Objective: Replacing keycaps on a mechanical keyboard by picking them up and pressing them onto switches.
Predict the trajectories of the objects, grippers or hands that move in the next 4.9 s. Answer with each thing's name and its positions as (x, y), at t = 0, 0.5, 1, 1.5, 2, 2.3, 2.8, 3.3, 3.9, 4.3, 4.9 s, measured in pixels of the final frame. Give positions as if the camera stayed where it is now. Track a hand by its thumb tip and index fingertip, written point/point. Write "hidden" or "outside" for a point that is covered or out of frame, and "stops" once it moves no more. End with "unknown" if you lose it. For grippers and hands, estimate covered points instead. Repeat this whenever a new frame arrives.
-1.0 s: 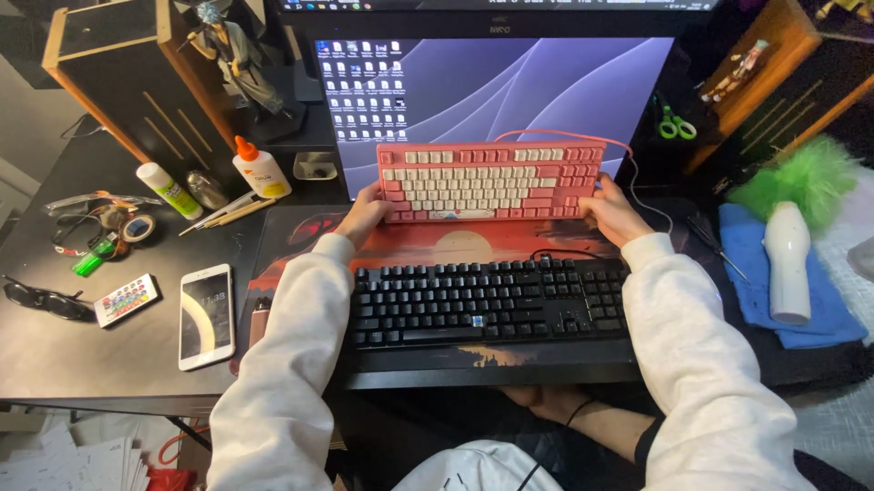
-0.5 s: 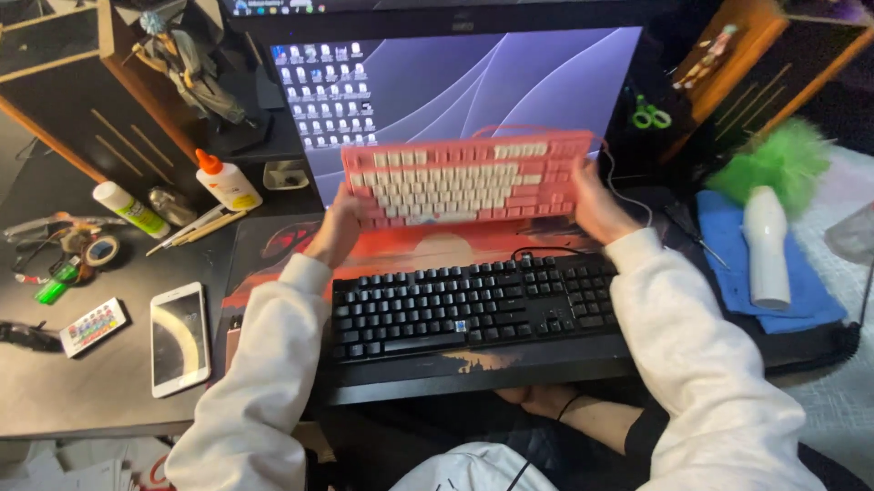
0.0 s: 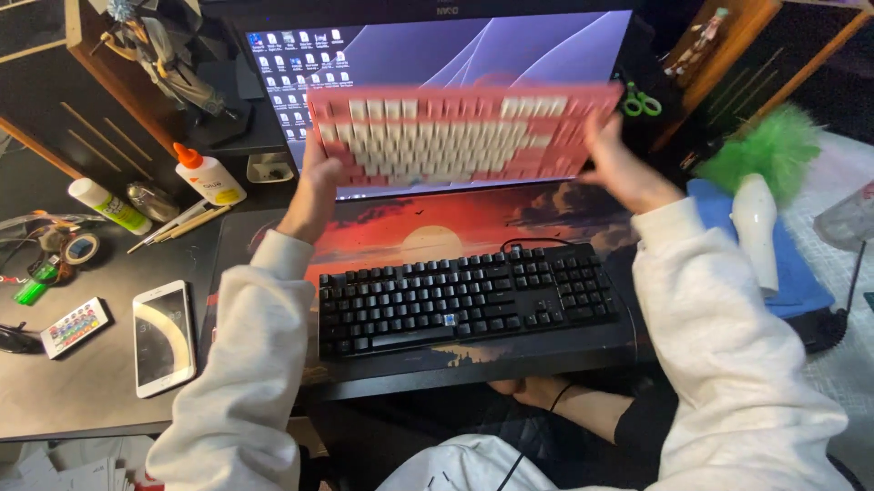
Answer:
pink and white keyboard: (462, 136) (443, 177) (439, 176) (440, 174) stops
black keycap: (515, 251) (515, 251) (515, 251) (515, 251) (515, 251) (515, 251) (515, 251) (512, 245) (507, 242) (438, 309) (424, 305)
left hand: (341, 175)/(348, 123) (351, 222)/(348, 180) (353, 223)/(352, 183) (350, 217)/(342, 182) (351, 217)/(343, 187) (351, 217)/(342, 187) (350, 211)/(343, 186) (353, 211)/(344, 188) (359, 292)/(348, 256) (442, 322)/(445, 290) (424, 315)/(424, 289)
right hand: (599, 111)/(620, 106) (539, 148)/(564, 151) (535, 147)/(557, 148) (530, 146)/(560, 139) (556, 116)/(561, 111) (562, 111)/(572, 97) (527, 181)/(533, 178) (500, 247)/(512, 242) (506, 245)/(510, 241) (444, 312)/(437, 311) (439, 318)/(426, 306)

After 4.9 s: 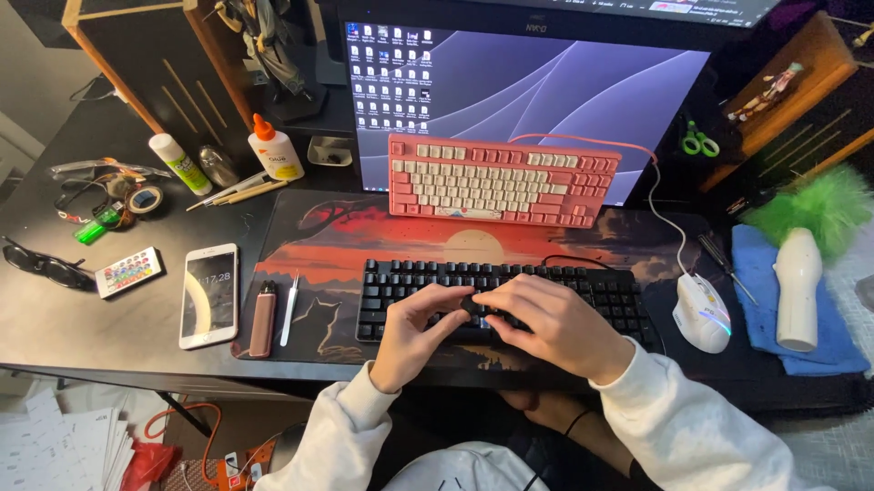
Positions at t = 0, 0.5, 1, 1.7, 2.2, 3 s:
black keyboard: (504, 304) (504, 304) (504, 304) (504, 304) (504, 304) (493, 291)
black keycap: (472, 303) (477, 313) (488, 313) (491, 315) hidden hidden
left hand: (467, 313)/(471, 288) (465, 309)/(484, 299) (452, 299)/(471, 283) (456, 317)/(479, 319) (461, 320)/(480, 321) (438, 334)/(445, 233)
right hand: (487, 317)/(478, 303) (482, 316)/(476, 302) (489, 315)/(490, 306) (493, 317)/(490, 313) (518, 280)/(529, 302) (541, 338)/(505, 244)

